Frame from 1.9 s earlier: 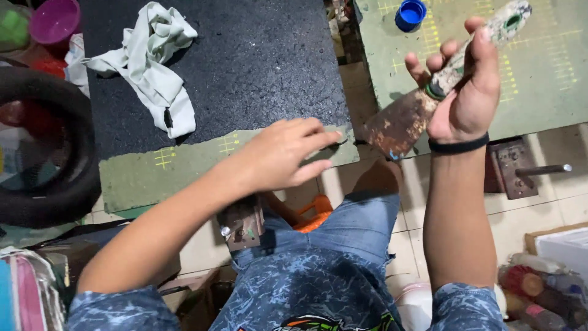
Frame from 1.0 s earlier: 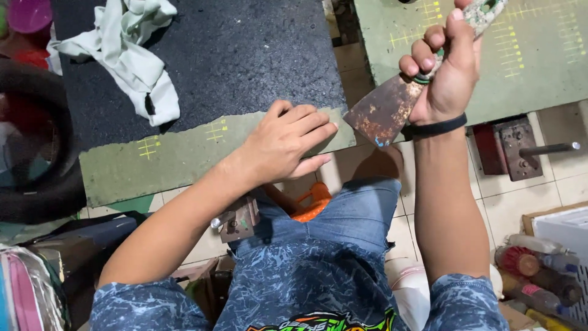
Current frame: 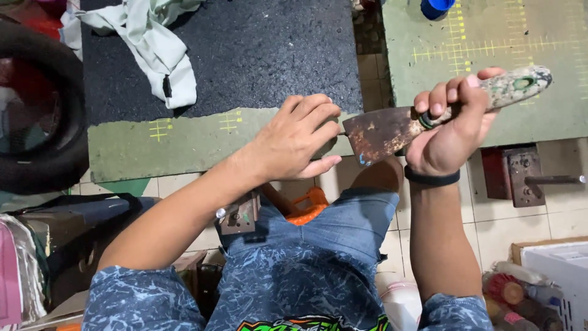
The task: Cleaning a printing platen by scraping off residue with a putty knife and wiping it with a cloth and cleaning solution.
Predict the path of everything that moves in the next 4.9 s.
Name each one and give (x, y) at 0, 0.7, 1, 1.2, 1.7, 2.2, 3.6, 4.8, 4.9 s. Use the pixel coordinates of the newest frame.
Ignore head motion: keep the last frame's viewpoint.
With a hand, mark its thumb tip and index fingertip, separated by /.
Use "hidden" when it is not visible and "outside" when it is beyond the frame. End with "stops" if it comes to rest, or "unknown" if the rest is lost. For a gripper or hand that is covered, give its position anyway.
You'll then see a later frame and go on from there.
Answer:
rusty putty knife: (432, 117) (432, 123) (425, 122) (419, 120) (402, 120) (389, 49) outside (293, 155) (294, 173)
left hand: (339, 158)/(331, 130) (302, 174)/(319, 142) (300, 166)/(319, 138) (299, 166)/(319, 138) (303, 168)/(320, 137) (258, 114)/(260, 84) outside (298, 65)/(300, 18) (299, 67)/(301, 17)
right hand: (470, 78)/(485, 77) (469, 88)/(485, 83) (458, 89)/(474, 82) (453, 85)/(466, 78) (434, 80)/(445, 74) (459, 5)/(430, 9) (265, 24)/(256, 16) (285, 210)/(293, 197) (279, 230)/(287, 220)

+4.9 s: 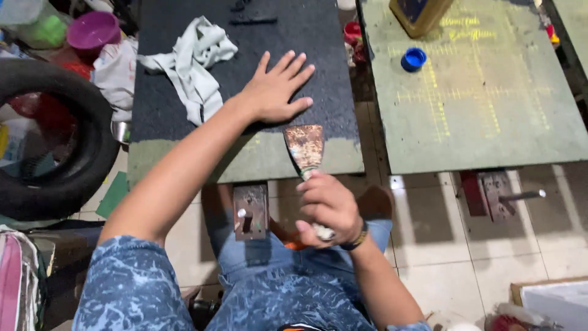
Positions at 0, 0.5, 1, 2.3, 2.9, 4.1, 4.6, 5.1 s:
rusty putty knife: (311, 177) (329, 203) (329, 169) (357, 172) (382, 181) (344, 185) (339, 165) (350, 169)
left hand: (312, 101)/(314, 66) (324, 122)/(333, 94) (322, 121)/(330, 93) (325, 118)/(330, 93) (327, 124)/(330, 99) (339, 121)/(349, 93) (338, 124)/(348, 93) (342, 117)/(350, 89)
right hand: (299, 223)/(304, 216) (311, 257)/(317, 253) (326, 214)/(324, 219) (352, 231)/(345, 225) (358, 217)/(388, 192) (366, 239)/(331, 231) (341, 230)/(323, 206) (355, 226)/(332, 219)

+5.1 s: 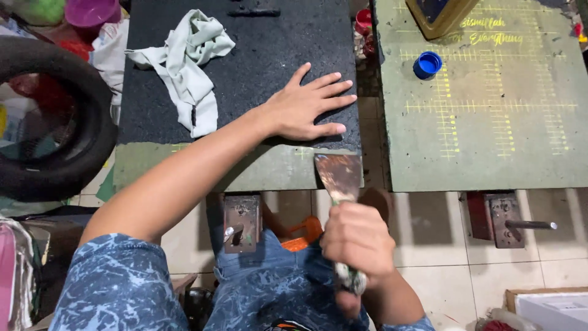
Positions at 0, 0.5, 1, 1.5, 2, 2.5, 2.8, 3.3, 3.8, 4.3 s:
rusty putty knife: (345, 208) (353, 226) (350, 209) (350, 198) (341, 194) (335, 201) (401, 213) (443, 107) (396, 87) (351, 210)
left hand: (344, 129)/(355, 96) (356, 126)/(371, 105) (356, 132)/(361, 115) (359, 141)/(361, 117) (356, 124)/(361, 116) (359, 121)/(373, 96) (350, 128)/(363, 110) (345, 124)/(359, 111) (357, 117)/(354, 120) (349, 125)/(358, 122)
right hand: (344, 284)/(323, 257) (350, 323)/(326, 264) (357, 299)/(328, 251) (347, 275)/(327, 240) (346, 274)/(319, 238) (328, 312)/(317, 250) (407, 255)/(428, 237) (540, 58)/(484, 55) (441, 20)/(412, 34) (350, 284)/(316, 247)

